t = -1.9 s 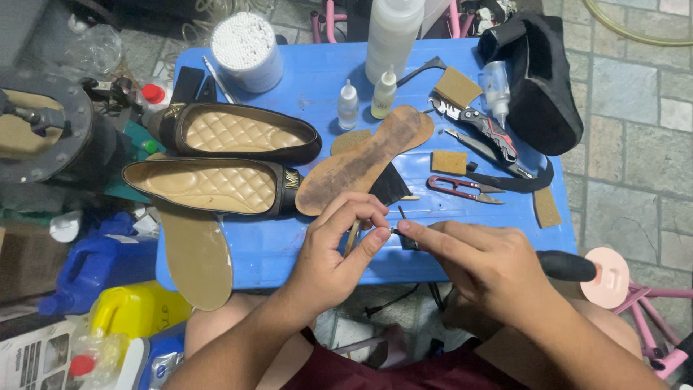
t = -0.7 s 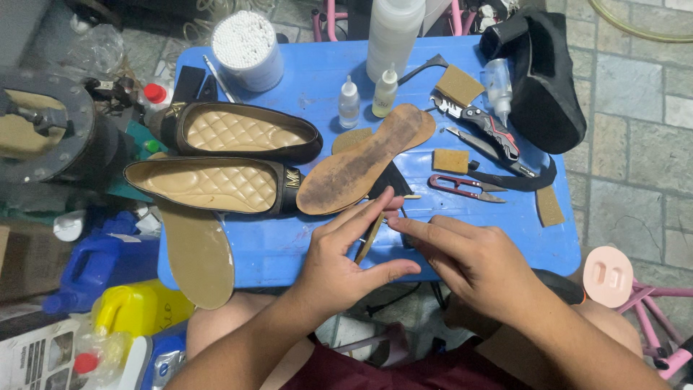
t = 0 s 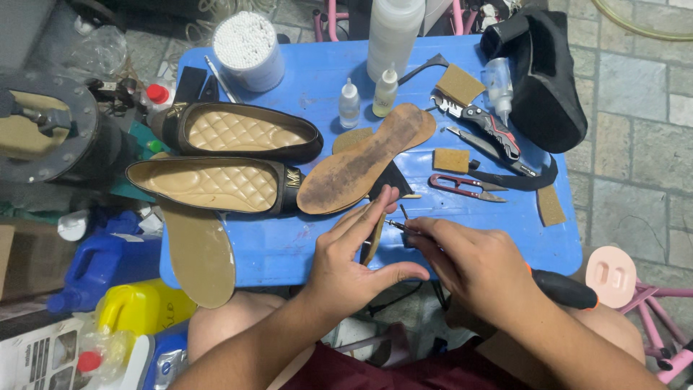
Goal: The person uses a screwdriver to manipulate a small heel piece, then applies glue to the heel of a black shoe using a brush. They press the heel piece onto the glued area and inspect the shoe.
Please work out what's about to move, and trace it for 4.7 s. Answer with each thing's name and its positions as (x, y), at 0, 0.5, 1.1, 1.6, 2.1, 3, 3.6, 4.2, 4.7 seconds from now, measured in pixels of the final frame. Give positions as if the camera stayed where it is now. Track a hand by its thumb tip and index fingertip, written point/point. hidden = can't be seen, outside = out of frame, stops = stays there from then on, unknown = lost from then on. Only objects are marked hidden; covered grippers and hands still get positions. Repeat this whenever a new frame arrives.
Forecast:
tan heel piece with screws: (375, 238) (380, 242) (385, 245) (388, 249) (395, 249) (410, 227) (410, 218) (410, 235) (401, 233)
black and orange screwdriver: (557, 287) (557, 294) (565, 277) (544, 259) (527, 252) (550, 263) (547, 260) (555, 251) (541, 239)
left hand: (422, 280)/(386, 186) (429, 283)/(389, 187) (434, 291)/(398, 190) (435, 293)/(399, 191) (443, 309)/(384, 179) (403, 354)/(352, 244) (416, 320)/(379, 227) (418, 281)/(421, 204) (410, 277)/(412, 200)
right hand: (415, 252)/(413, 223) (418, 249)/(416, 229) (427, 248)/(415, 223) (425, 241)/(416, 219) (415, 244)/(410, 209) (438, 220)/(436, 206) (437, 211)/(440, 200) (431, 232)/(437, 204) (429, 224)/(427, 209)

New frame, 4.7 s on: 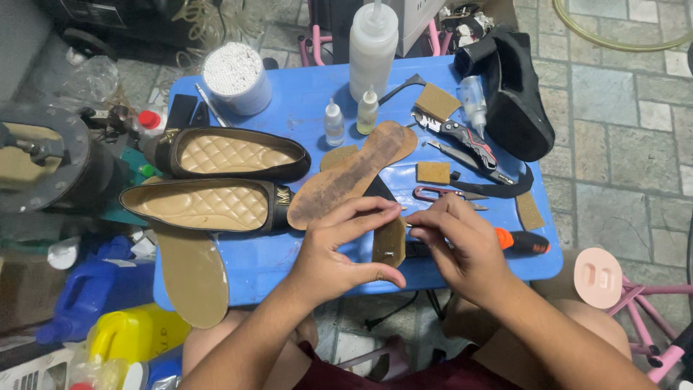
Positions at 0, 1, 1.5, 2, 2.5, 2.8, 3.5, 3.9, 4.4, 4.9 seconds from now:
tan heel piece with screws: (389, 243) (386, 244) (388, 245) (385, 244) (389, 249) (389, 247) (395, 248) (397, 242) (374, 226) (367, 226)
black and orange screwdriver: (521, 243) (523, 235) (513, 219) (528, 222) (563, 243) (567, 259) (570, 271) (579, 281) (545, 248) (523, 228)
left hand: (400, 285)/(397, 211) (400, 286)/(392, 212) (403, 285)/(396, 210) (402, 285)/(390, 210) (403, 291)/(396, 215) (402, 292)/(396, 217) (401, 292)/(403, 219) (393, 270)/(397, 216) (358, 220)/(383, 192) (326, 206)/(388, 198)
right hand: (416, 234)/(413, 219) (416, 238)/(421, 213) (426, 231)/(415, 219) (424, 228)/(416, 216) (432, 237)/(426, 222) (433, 242)/(420, 224) (441, 254)/(422, 228) (434, 246)/(423, 224) (458, 222)/(459, 200) (407, 212)/(408, 203)

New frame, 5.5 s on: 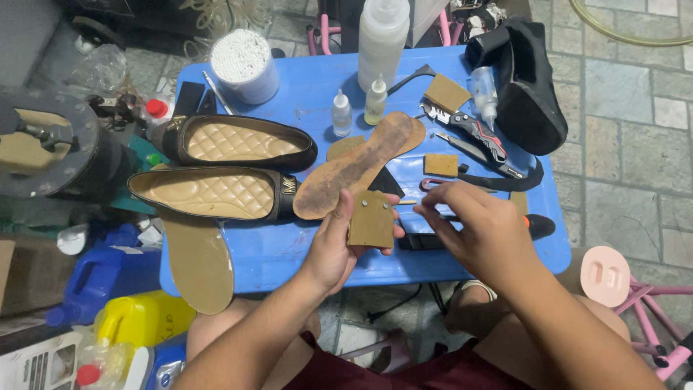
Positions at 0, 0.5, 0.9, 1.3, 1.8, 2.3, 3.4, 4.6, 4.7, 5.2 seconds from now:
tan heel piece with screws: (370, 220) (397, 239) (400, 245) (403, 240) (396, 241) (397, 247) (400, 252) (389, 264) (385, 255) (362, 238)
black and orange screwdriver: (537, 225) (511, 230) (510, 231) (508, 232) (501, 233) (498, 233) (496, 229) (517, 220) (515, 221) (524, 238)
left hand: (338, 191)/(393, 199) (382, 213)/(413, 233) (392, 218)/(410, 249) (397, 226)/(410, 244) (387, 240)/(412, 229) (379, 259)/(417, 235) (364, 250)/(428, 239) (404, 239)/(409, 241) (399, 236)/(402, 238) (391, 233)/(386, 228)
right hand: (422, 213)/(432, 199) (409, 276)/(408, 261) (413, 274)/(410, 261) (411, 277)/(408, 261) (408, 281)/(401, 254) (404, 285)/(405, 265) (410, 287)/(415, 266) (425, 255)/(425, 241) (423, 257)/(424, 225) (418, 241)/(409, 224)

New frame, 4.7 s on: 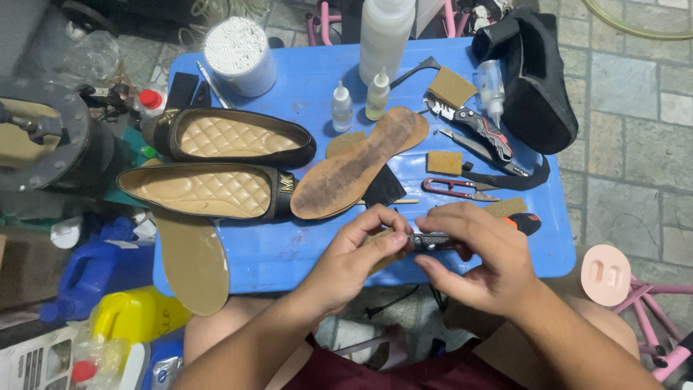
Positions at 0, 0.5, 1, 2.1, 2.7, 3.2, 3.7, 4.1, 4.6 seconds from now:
tan heel piece with screws: (386, 256) (362, 239) (362, 240) (368, 239) (374, 241) (372, 240) (373, 240) (368, 240) (358, 235)
black and orange screwdriver: (522, 223) (530, 241) (547, 251) (548, 274) (548, 294) (540, 301) (538, 296) (507, 268) (497, 251)
left hand: (400, 236)/(403, 237) (392, 234)/(387, 229) (389, 239)/(385, 227) (324, 204)/(385, 217) (329, 219)/(391, 220) (327, 222)/(391, 217) (328, 226)/(388, 216) (318, 230)/(365, 209) (313, 232)/(353, 204)
right hand: (424, 258)/(426, 225) (419, 242)/(410, 224) (419, 252)/(404, 230) (396, 281)/(377, 256) (402, 284)/(376, 257) (393, 276)/(383, 258) (404, 280)/(384, 256) (387, 270)/(381, 252) (382, 267)/(371, 248)

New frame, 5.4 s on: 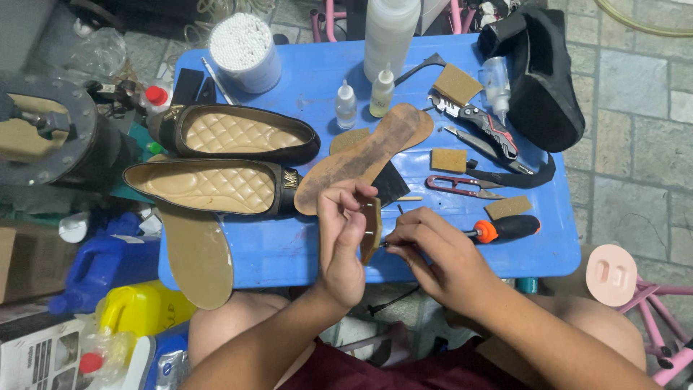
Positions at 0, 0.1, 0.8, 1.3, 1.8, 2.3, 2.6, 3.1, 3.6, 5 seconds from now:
tan heel piece with screws: (370, 229) (375, 225) (396, 221) (407, 226) (405, 225) (406, 225) (401, 220) (402, 220) (390, 209) (401, 215)
black and orange screwdriver: (506, 229) (507, 227) (515, 211) (513, 199) (512, 213) (508, 204) (514, 210) (511, 210) (532, 218) (585, 234)
left hand: (351, 220)/(358, 208) (365, 234)/(357, 205) (410, 264)/(362, 217) (428, 270)/(366, 228) (428, 270)/(365, 224) (426, 269)/(365, 223) (423, 265)/(365, 223) (418, 263)/(366, 219) (391, 247)/(360, 203) (396, 249)/(372, 219)
right hand: (393, 253)/(391, 236) (397, 250)/(398, 233) (424, 239)/(424, 228) (438, 238)/(437, 222) (446, 241)/(432, 232) (441, 240)/(434, 230) (432, 244)/(439, 226) (437, 238)/(431, 231) (423, 231)/(417, 218) (425, 253)/(417, 230)

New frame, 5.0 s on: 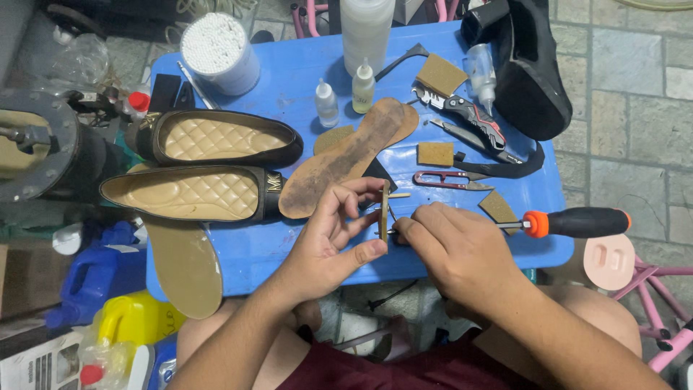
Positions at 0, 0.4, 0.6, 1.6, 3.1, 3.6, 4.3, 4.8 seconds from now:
tan heel piece with screws: (384, 211) (378, 205) (377, 208) (354, 216) (382, 210) (382, 211) (384, 219) (381, 218)
black and orange screwdriver: (570, 222) (547, 230) (550, 219) (545, 202) (523, 212) (526, 214) (522, 216) (520, 218)
left hand: (381, 246)/(356, 217) (374, 241)/(347, 211) (376, 241)/(349, 211) (311, 229)/(365, 180) (366, 231)/(357, 205) (370, 240)/(351, 209) (376, 252)/(351, 215) (373, 248)/(349, 213)
right hand: (411, 248)/(402, 226) (413, 240)/(403, 221) (419, 241)/(404, 215) (430, 122)/(437, 110) (419, 236)/(398, 224) (415, 226)/(406, 208) (414, 231)/(409, 210) (401, 223)/(407, 209)

